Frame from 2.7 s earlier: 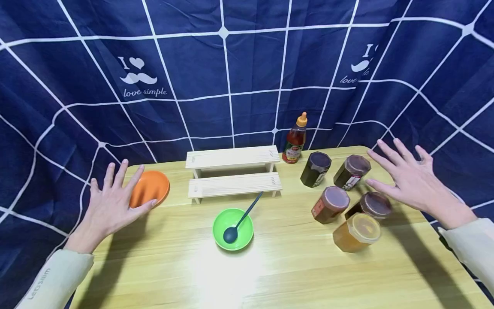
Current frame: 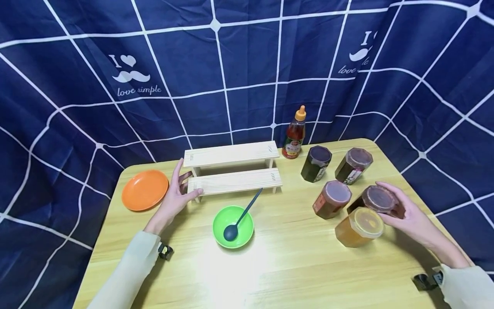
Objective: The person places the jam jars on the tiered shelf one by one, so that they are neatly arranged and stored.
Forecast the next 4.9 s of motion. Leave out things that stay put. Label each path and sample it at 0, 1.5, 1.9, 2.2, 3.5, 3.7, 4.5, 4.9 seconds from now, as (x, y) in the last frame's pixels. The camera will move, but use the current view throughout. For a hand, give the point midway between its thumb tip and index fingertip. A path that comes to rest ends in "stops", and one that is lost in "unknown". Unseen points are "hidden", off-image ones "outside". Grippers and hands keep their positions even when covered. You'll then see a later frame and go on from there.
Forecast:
dark jam jar with pink label: (374, 201) (383, 197) (394, 191) (399, 184) (355, 144) (337, 141) (287, 133) (265, 134)
right hand: (388, 200) (397, 198) (408, 190) (414, 182) (373, 137) (356, 133) (300, 125) (277, 127)

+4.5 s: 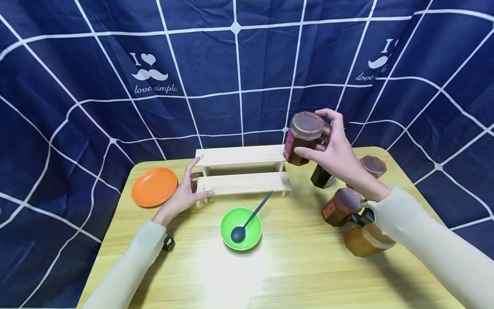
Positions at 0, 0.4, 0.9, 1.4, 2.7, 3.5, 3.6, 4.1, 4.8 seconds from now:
dark jam jar with pink label: (303, 138) (281, 138) (254, 139) (234, 141) (226, 142) stops
right hand: (315, 130) (291, 131) (263, 131) (242, 133) (234, 134) (255, 128) (259, 128) (281, 136) (332, 154)

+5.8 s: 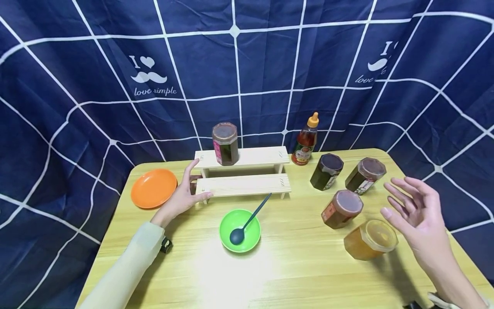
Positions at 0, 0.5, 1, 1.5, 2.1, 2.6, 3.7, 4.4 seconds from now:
yellow jam jar: (370, 239) (370, 239) (370, 239) (376, 242) (373, 243) (373, 243) (377, 222) (346, 186)
right hand: (406, 196) (406, 220) (389, 238) (382, 238) (381, 238) (386, 235) (391, 208) (364, 176)

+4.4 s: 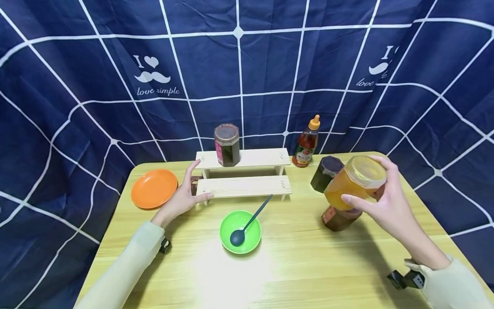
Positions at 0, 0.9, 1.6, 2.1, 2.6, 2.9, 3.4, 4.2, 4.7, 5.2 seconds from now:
yellow jam jar: (355, 183) (317, 161) (293, 148) (276, 143) (267, 142) stops
right hand: (365, 177) (327, 155) (299, 140) (282, 136) (274, 136) (272, 137) (271, 137) (282, 130) (298, 135) (327, 146)

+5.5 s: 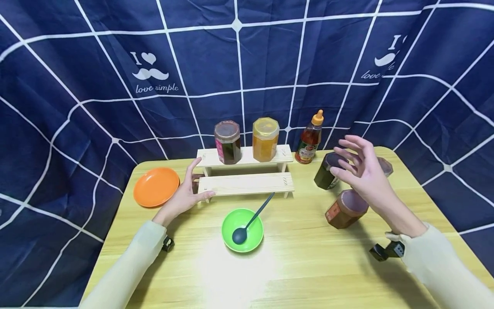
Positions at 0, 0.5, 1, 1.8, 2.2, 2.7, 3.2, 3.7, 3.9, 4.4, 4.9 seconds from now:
red jam jar with orange label: (347, 209) (347, 209) (347, 209) (347, 208) (348, 208) (347, 209) (345, 210) (343, 206) (340, 203) (327, 196) (305, 188)
right hand: (348, 153) (364, 174) (369, 191) (361, 205) (358, 206) (357, 207) (356, 208) (353, 203) (351, 201) (338, 193) (315, 183)

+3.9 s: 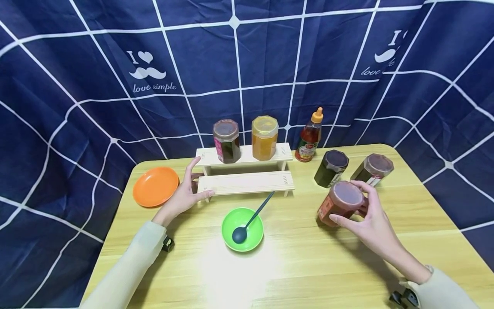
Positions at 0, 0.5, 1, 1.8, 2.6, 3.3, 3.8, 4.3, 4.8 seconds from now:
red jam jar with orange label: (340, 203) (327, 196) (306, 187) (273, 178) (246, 172) (231, 168) (223, 172) (221, 173) (219, 175)
right hand: (351, 200) (338, 192) (315, 181) (281, 171) (253, 167) (236, 162) (228, 166) (226, 168) (224, 170)

